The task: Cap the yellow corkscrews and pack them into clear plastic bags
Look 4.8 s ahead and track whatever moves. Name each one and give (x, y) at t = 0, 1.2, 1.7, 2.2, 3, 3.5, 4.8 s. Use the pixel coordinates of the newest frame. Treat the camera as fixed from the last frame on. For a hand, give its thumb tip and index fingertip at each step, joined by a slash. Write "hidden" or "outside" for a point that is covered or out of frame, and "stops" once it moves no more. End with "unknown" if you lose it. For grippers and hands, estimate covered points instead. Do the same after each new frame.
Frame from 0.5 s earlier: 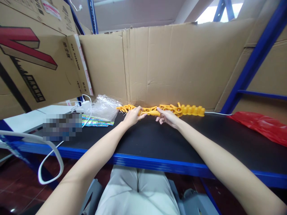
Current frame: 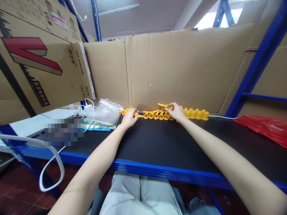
yellow corkscrew: hidden (141, 121) (142, 123) (145, 123) (145, 122) (147, 122) (148, 119)
yellow corkscrew cap: hidden hidden hidden (190, 114) (162, 122) (159, 122) (158, 119)
left hand: (138, 115)/(138, 112) (137, 119)/(139, 118) (138, 122)/(141, 121) (140, 125)/(141, 123) (141, 125)/(142, 121) (143, 124)/(145, 121) (144, 122)/(145, 118)

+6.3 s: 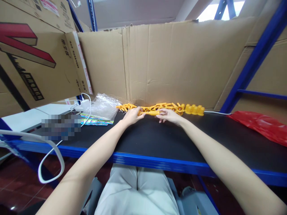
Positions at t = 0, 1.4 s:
yellow corkscrew: (146, 112) (158, 97)
yellow corkscrew cap: (154, 113) (169, 98)
left hand: (145, 114)/(142, 112) (137, 110)/(137, 106)
right hand: (156, 117)/(155, 112) (164, 99)/(167, 97)

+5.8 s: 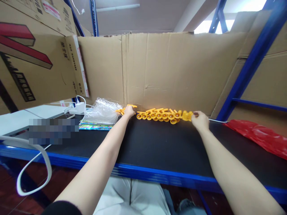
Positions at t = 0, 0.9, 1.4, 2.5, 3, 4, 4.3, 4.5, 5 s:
yellow corkscrew: (132, 107) (134, 118) (139, 124) (138, 126) (138, 125) (142, 119) stops
yellow corkscrew cap: hidden hidden (186, 115) hidden (154, 125) (152, 120) (151, 119) (152, 120) (153, 117)
left hand: (134, 113)/(134, 110) (133, 120)/(135, 116) (135, 125)/(137, 125) (133, 127)/(134, 125) (133, 127)/(135, 125) (138, 122)/(139, 118) stops
right hand: (193, 116)/(192, 113) (196, 121)/(196, 118) (187, 119)/(186, 113) unknown

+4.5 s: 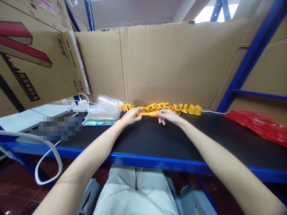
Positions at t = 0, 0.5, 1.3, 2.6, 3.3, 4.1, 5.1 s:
yellow corkscrew: (144, 114) (144, 112) (145, 113) (145, 109) (153, 103) hidden hidden
left hand: (141, 116)/(141, 113) (141, 115)/(141, 112) (144, 115)/(141, 112) (144, 112)/(142, 108) (127, 114)/(128, 110) (127, 112)/(130, 108) (130, 98)/(130, 98)
right hand: (156, 112)/(158, 116) (155, 115)/(155, 111) (155, 111)/(156, 117) (157, 106)/(155, 110) (155, 108)/(158, 105) (168, 99)/(170, 96) (190, 111)/(191, 107)

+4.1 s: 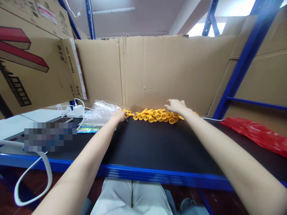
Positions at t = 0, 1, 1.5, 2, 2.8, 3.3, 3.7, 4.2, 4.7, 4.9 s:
yellow corkscrew: hidden (124, 101) (129, 109) (134, 117) (136, 121) (139, 121) stops
yellow corkscrew cap: hidden hidden (182, 117) (173, 118) (154, 119) (150, 120) stops
left hand: (124, 118)/(127, 114) (128, 104)/(128, 104) (133, 112)/(133, 115) (133, 121)/(132, 117) (133, 124)/(133, 120) (136, 124)/(137, 121) stops
right hand: (165, 105)/(167, 102) (187, 118)/(188, 114) (183, 116)/(183, 116) unknown

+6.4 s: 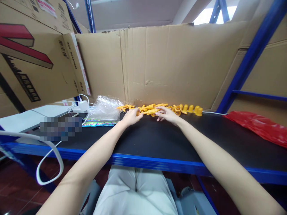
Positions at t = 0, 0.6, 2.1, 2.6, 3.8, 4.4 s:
yellow corkscrew: (145, 112) (145, 113) (145, 112) (145, 113) (146, 102) (147, 104)
yellow corkscrew cap: (153, 111) (152, 112) (152, 112) (153, 114) hidden (156, 104)
left hand: (143, 114)/(140, 113) (143, 113)/(139, 113) (143, 112)/(140, 112) (143, 113)/(140, 112) (125, 114)/(127, 111) (126, 118)/(129, 114)
right hand: (155, 114)/(154, 109) (155, 114)/(155, 112) (154, 108)/(157, 117) (154, 109)/(157, 117) (147, 106)/(150, 104) (154, 103)/(157, 103)

